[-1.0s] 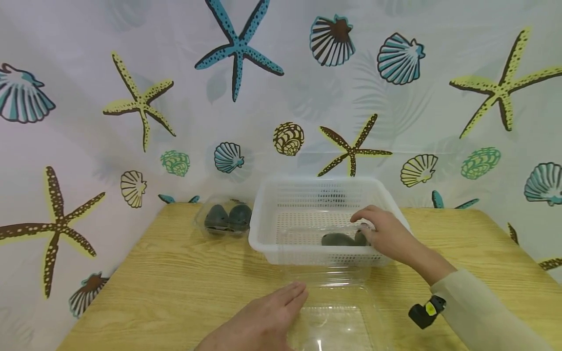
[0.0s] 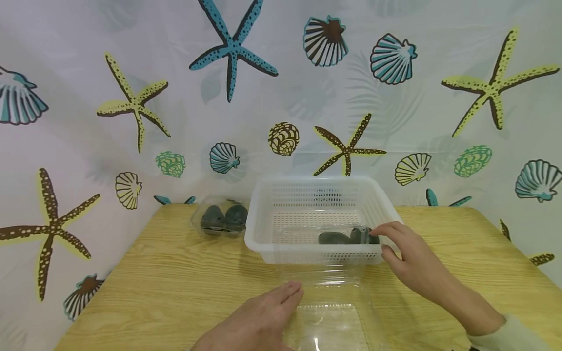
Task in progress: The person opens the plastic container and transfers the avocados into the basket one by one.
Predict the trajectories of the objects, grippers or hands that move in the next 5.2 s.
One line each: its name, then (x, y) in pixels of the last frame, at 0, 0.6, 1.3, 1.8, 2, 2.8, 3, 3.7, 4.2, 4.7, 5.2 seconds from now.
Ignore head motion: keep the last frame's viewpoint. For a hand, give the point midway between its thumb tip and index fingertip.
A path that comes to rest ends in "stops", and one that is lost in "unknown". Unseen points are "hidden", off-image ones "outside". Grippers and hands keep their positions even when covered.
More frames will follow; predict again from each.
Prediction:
empty clear plastic clamshell container: (325, 295) (325, 295) (325, 295) (325, 295) (326, 295) (333, 296) (340, 296) (366, 293) (384, 293) (402, 295) (421, 297)
left hand: (305, 313) (306, 312) (307, 313) (307, 311) (306, 312) (311, 313) (318, 313) (347, 311) (366, 316) (381, 317) (401, 316)
right hand: (373, 237) (376, 264) (344, 302) (343, 308) (345, 308) (354, 309) (360, 310) (376, 300) (389, 297) (401, 294) (420, 294)

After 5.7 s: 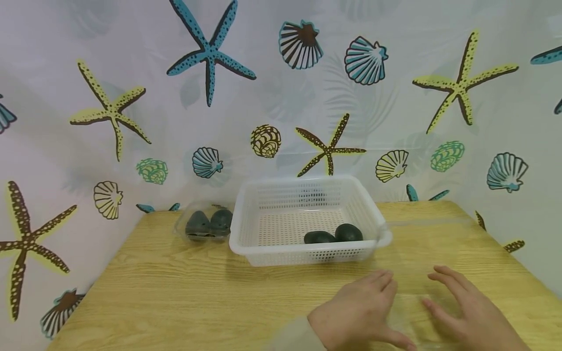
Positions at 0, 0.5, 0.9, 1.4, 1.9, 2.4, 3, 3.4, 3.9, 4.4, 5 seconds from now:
empty clear plastic clamshell container: (419, 287) (431, 285) (438, 282) (442, 280) (447, 276) stops
left hand: (400, 309) (411, 310) (421, 308) (430, 303) (427, 277) (391, 255) (346, 248) (311, 247) (270, 248) (239, 240) (215, 232)
right hand: (419, 282) (431, 280) (441, 278) (454, 274) (457, 265) (439, 254) (389, 259) (350, 261) (314, 266) (284, 273) (248, 284)

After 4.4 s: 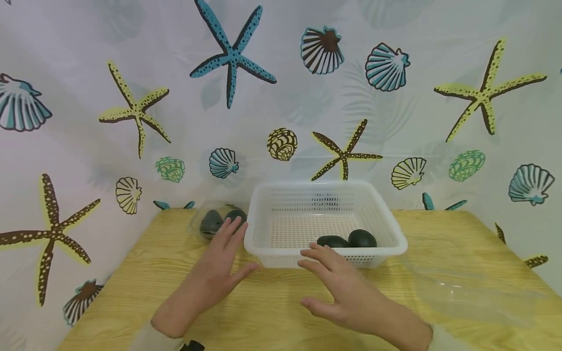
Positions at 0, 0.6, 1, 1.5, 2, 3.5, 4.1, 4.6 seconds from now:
clear plastic clamshell container with avocados: (220, 221) (220, 221) (220, 221) (220, 221) (222, 222) (216, 229) (212, 239) (209, 249)
dark green oval avocado: (235, 220) (235, 220) (235, 220) (235, 220) (236, 222) (228, 230) (223, 239) (220, 249)
dark green pear-shaped avocado: (212, 223) (212, 223) (212, 223) (212, 223) (213, 224) (205, 231) (199, 242) (195, 253)
left hand: (255, 240) (231, 232) (217, 230) (206, 227) (207, 221) (203, 233) (200, 243) (196, 256)
right hand: (300, 276) (263, 285) (240, 284) (229, 270) (227, 257) (223, 252) (224, 261) (225, 270)

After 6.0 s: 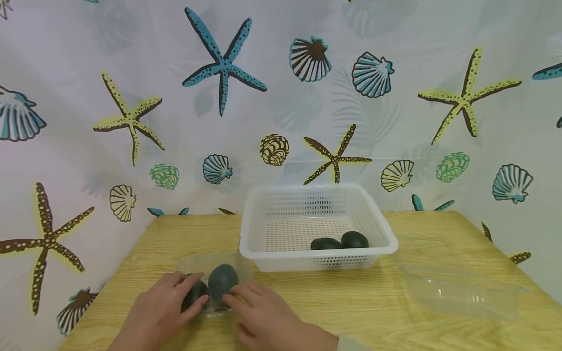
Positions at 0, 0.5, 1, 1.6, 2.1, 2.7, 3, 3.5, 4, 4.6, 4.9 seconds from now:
clear plastic clamshell container with avocados: (212, 282) (217, 290) (225, 300) (247, 296) (260, 294) (282, 295) (293, 295) (306, 296) (314, 297) stops
dark green oval avocado: (223, 283) (229, 289) (240, 301) (264, 297) (282, 293) (307, 293) (316, 294) (331, 295) (341, 293) (344, 301) (344, 301)
dark green pear-shaped avocado: (194, 293) (198, 298) (208, 311) (235, 307) (254, 303) (282, 301) (293, 301) (311, 301) (313, 297) (319, 304) (319, 304)
left hand: (211, 282) (215, 297) (223, 311) (244, 306) (260, 301) (284, 305) (294, 305) (307, 307) (329, 306) (332, 299) (333, 302)
right hand: (234, 304) (240, 312) (246, 323) (270, 317) (285, 315) (306, 313) (315, 313) (329, 312) (342, 305) (341, 285) (344, 287)

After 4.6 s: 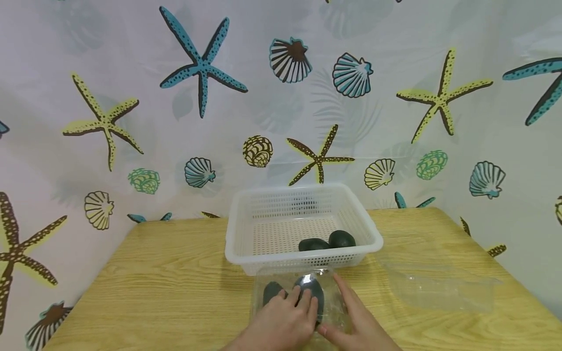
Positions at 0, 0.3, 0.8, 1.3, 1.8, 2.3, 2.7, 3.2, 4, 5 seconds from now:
dark green oval avocado: (308, 297) (308, 297) (308, 297) (308, 297) (308, 297) (308, 297) (308, 297) (308, 297) (308, 297) (311, 330)
left hand: (316, 301) (317, 304) (315, 294) (308, 274) (298, 254) (290, 242) (282, 235) (279, 251) (285, 297) (280, 320)
right hand: (325, 286) (328, 288) (337, 287) (337, 291) (337, 293) (340, 301) (337, 309) (340, 318) (333, 314) (303, 318)

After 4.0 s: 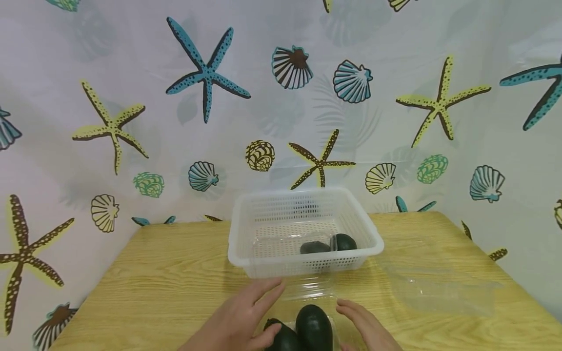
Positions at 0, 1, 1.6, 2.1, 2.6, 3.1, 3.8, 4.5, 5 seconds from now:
dark green oval avocado: (313, 328) (313, 331) (315, 334) (316, 333) (318, 331) (326, 326) (347, 308) (361, 273) (364, 253)
left hand: (287, 298) (282, 321) stops
right hand: (334, 316) (304, 319) (303, 317) (302, 321) (306, 319) (312, 312) (330, 296) (344, 260) (345, 246)

